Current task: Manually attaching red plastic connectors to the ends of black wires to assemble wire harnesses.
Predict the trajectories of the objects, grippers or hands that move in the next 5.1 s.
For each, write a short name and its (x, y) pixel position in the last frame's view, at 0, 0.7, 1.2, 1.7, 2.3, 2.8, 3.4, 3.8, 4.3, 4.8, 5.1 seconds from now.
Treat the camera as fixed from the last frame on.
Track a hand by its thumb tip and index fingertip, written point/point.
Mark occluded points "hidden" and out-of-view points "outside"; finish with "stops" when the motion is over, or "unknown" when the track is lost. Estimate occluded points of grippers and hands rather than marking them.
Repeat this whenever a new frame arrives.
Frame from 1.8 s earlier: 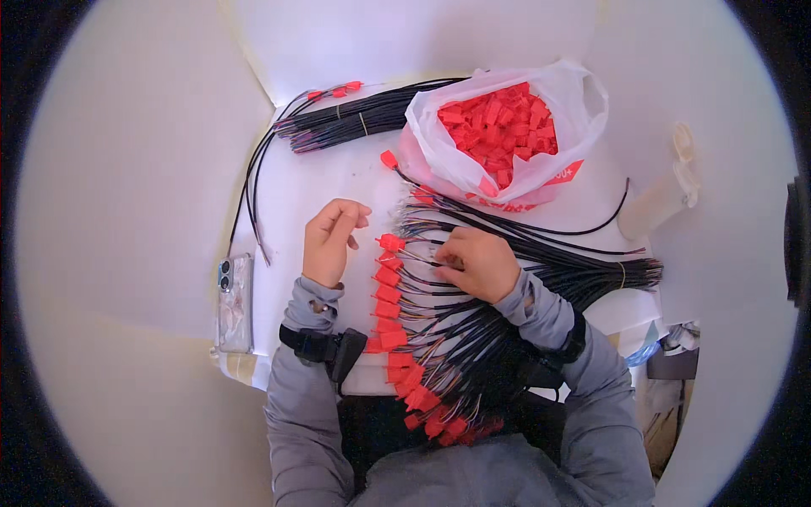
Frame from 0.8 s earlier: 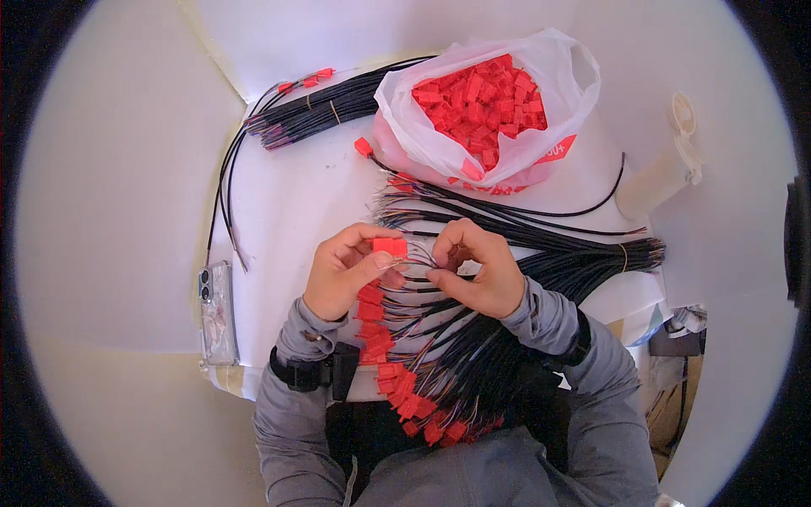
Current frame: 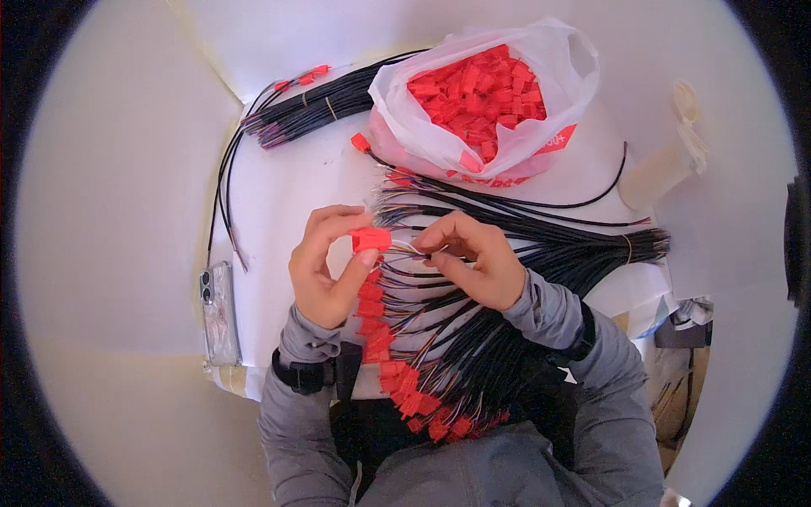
black cable with red connector: (371, 240) (414, 292) (399, 274) (392, 256) (390, 252) (399, 257) (397, 254) (401, 253) (400, 250) stops
left hand: (371, 248)/(363, 215) (411, 298)/(416, 277) (395, 282)/(405, 269) (399, 275)/(390, 252) (394, 267)/(387, 252) (398, 275)/(394, 264) (399, 267)/(398, 249) (404, 265)/(402, 249) (395, 260)/(399, 240) (396, 267)/(401, 225) (396, 262)/(397, 228)
right hand: (437, 255)/(426, 252) (420, 287)/(390, 263) (430, 245)/(423, 209) (434, 240)/(433, 224) (440, 231)/(437, 226) (441, 233)/(440, 223) (445, 227)/(446, 212) (440, 231)/(437, 226) (440, 242)/(447, 242) (438, 238)/(442, 243) (438, 239)/(440, 244)

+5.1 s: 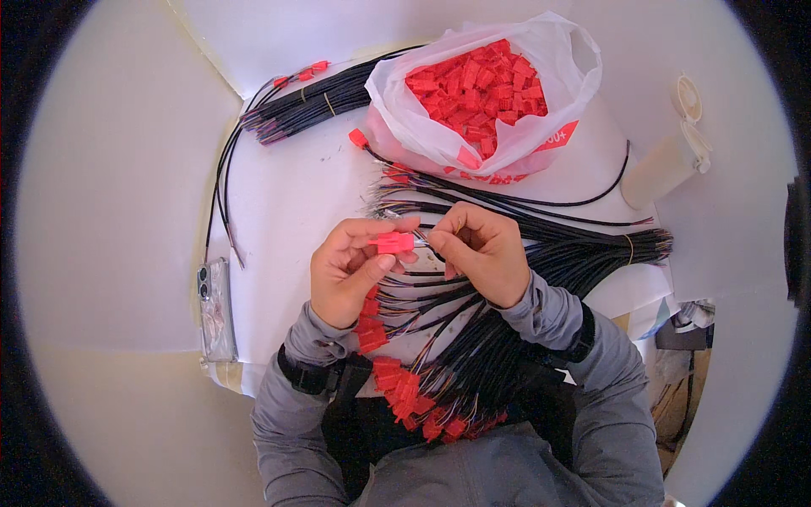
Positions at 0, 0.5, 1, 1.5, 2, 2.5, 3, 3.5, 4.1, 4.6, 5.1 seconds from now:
black cable with red connector: (394, 242) (386, 240) (384, 241) (387, 246) (389, 248) (397, 260) (401, 261) (398, 248) (390, 243) (397, 250) (399, 249)
left hand: (390, 259)/(391, 225) (380, 250)/(382, 221) (381, 256)/(381, 225) (380, 264)/(378, 235) unknown
right hand: (434, 237)/(436, 242) (436, 246)/(441, 246) (441, 227)/(436, 225) (437, 226)/(434, 217) (439, 249)/(432, 241) (426, 249)/(432, 248) (430, 251)/(436, 244) (441, 241)/(439, 238) (442, 257)/(448, 252) (440, 263)/(443, 259) (434, 265)/(438, 263)

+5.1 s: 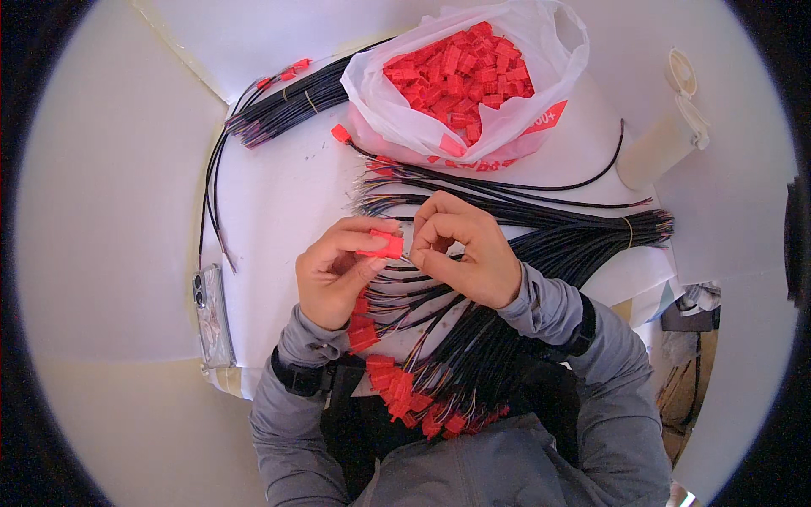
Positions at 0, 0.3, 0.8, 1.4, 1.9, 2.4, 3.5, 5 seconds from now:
left hand: (382, 261)/(381, 244) (381, 258)/(381, 236) (375, 253)/(372, 234) (379, 255)/(375, 226) (376, 249)/(370, 231) (365, 238)/(367, 219) (385, 254)/(380, 228) (381, 241)/(381, 217)
right hand: (421, 260)/(425, 257) (419, 263)/(422, 264) (422, 260)/(425, 262) (418, 261)/(425, 259) (419, 252)/(422, 242) (429, 251)/(433, 242) (420, 256)/(425, 246) (421, 236)/(426, 236)

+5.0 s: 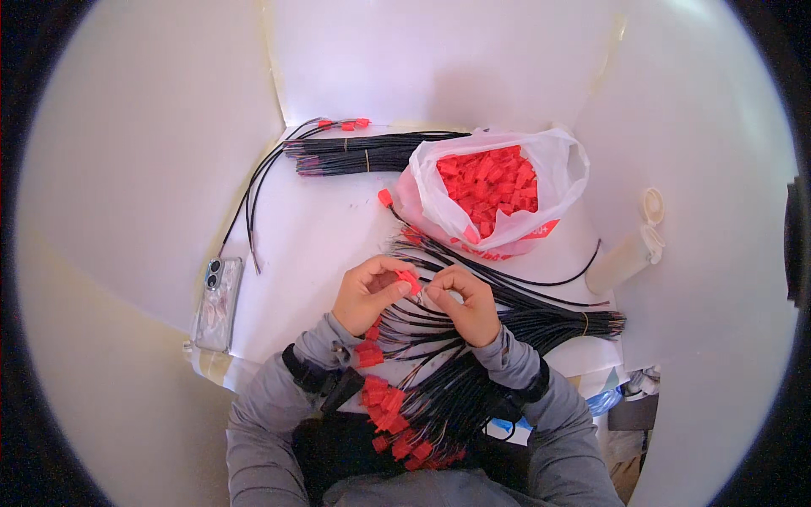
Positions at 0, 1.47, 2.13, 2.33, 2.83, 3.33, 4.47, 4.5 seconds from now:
right hand: (433, 292)/(436, 293) (439, 283)/(444, 267) (443, 283)/(442, 282) (440, 284)/(441, 285) (436, 287)/(443, 290) (433, 289)/(440, 293) stops

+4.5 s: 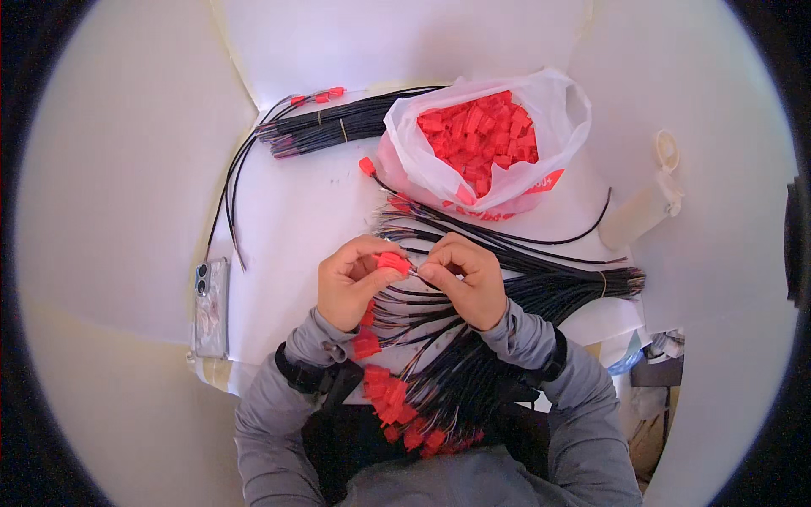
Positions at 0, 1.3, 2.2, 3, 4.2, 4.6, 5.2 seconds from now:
right hand: (425, 270)/(430, 271) (421, 272)/(426, 273) (422, 276)/(424, 273) (421, 284)/(427, 290) (425, 274)/(426, 273) (425, 274)/(426, 271) (410, 283)/(406, 288)

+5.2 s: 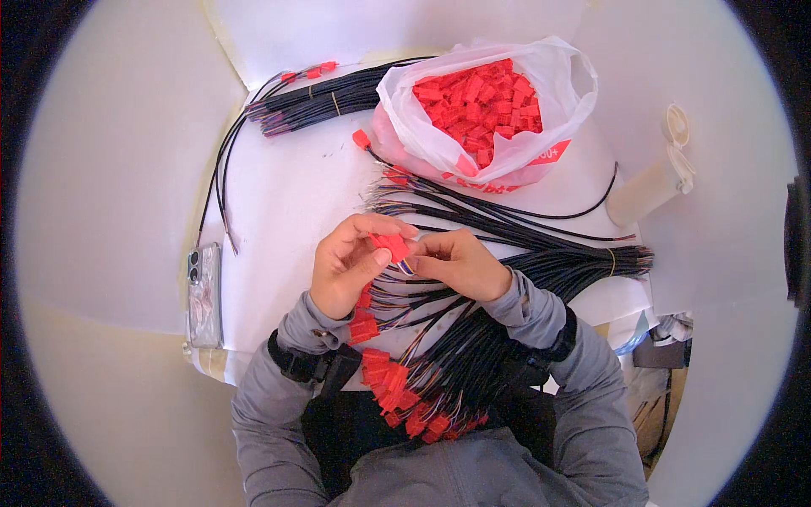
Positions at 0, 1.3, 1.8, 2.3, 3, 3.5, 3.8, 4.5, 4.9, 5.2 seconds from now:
black cable with red connector: (392, 247) (382, 234) (383, 231) (381, 233) (387, 241) (389, 241) (393, 245) (392, 241) (388, 244) (384, 239)
left hand: (387, 250)/(391, 225) (378, 244)/(380, 220) (377, 240)/(377, 221) (373, 242)/(372, 222) (378, 250)/(374, 229) (382, 253)/(375, 236) (386, 259)/(380, 243) (388, 252)/(381, 238) (384, 255)/(377, 240) (379, 252)/(374, 236)
right hand: (408, 261)/(405, 267) (425, 238)/(427, 244) (429, 261)/(432, 264) (424, 269)/(428, 277) (417, 268)/(418, 272) (420, 260)/(423, 258) (417, 258)/(421, 254) (419, 257)/(428, 256) (413, 255)/(415, 255) (422, 247)/(424, 249)

